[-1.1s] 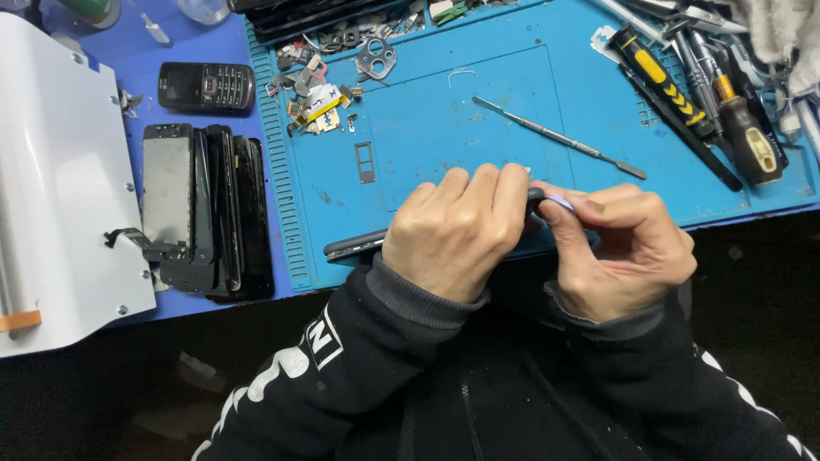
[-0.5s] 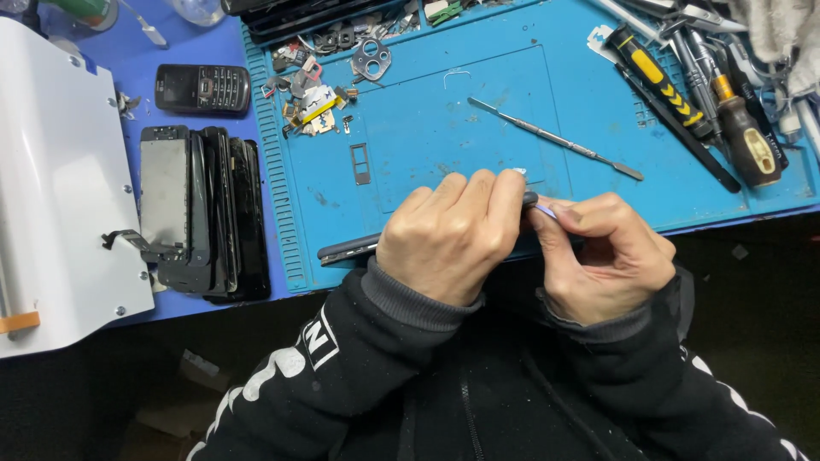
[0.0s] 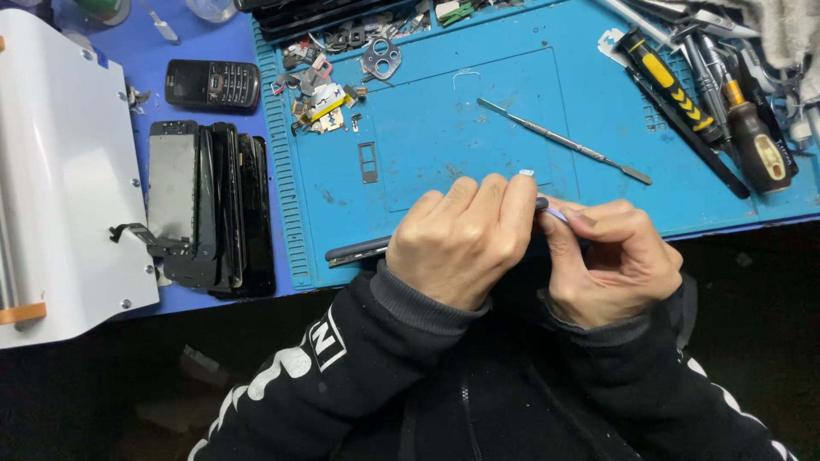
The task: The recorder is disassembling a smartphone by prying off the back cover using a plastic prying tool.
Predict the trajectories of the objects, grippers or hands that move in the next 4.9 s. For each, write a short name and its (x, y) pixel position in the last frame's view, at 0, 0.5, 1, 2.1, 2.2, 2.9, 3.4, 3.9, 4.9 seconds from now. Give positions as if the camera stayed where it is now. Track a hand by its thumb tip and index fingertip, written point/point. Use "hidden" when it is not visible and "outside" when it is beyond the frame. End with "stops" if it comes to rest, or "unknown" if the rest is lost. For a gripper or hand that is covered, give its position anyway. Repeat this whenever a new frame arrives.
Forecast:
small purple plastic prying pick: (557, 215) (558, 211) (565, 208) (559, 198) (564, 202) (566, 215) (562, 214) stops
left hand: (514, 199)/(511, 179) (512, 198)/(500, 214) (516, 202)/(498, 221) (514, 197)/(501, 210) (522, 194)/(504, 213) (519, 200)/(509, 205) (519, 197)/(506, 213) (520, 196)/(503, 221) (525, 199)/(503, 223)
right hand: (548, 207)/(572, 226) (550, 203)/(576, 221) (554, 206)/(573, 223) (551, 195)/(586, 209) (550, 200)/(584, 212) (553, 207)/(580, 227) (553, 208)/(582, 224) (549, 209)/(573, 224) (550, 206)/(579, 217)

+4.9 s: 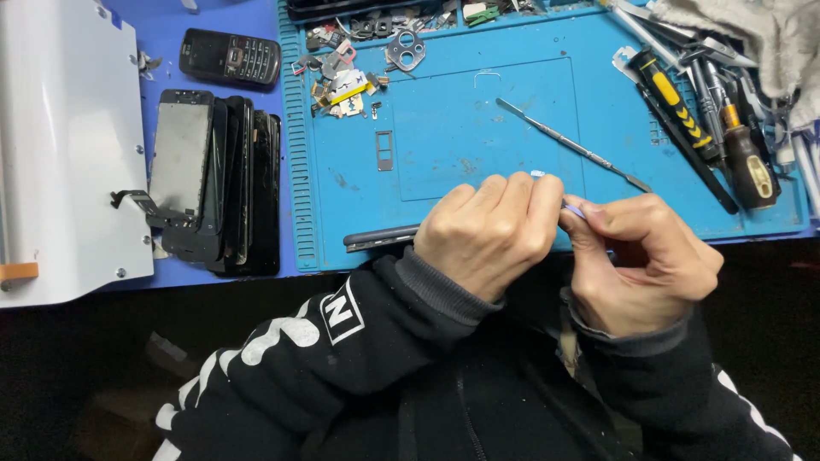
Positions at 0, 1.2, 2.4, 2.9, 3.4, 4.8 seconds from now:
left hand: (546, 194)/(524, 216) (540, 197)/(522, 213) (537, 199)/(519, 213) (544, 196)/(526, 210) (546, 197)/(528, 211) (490, 218)/(487, 196)
right hand: (567, 204)/(596, 217) (573, 198)/(594, 221) (564, 204)/(598, 216) (573, 207)/(601, 219) (566, 206)/(601, 222) (626, 140)/(628, 121)

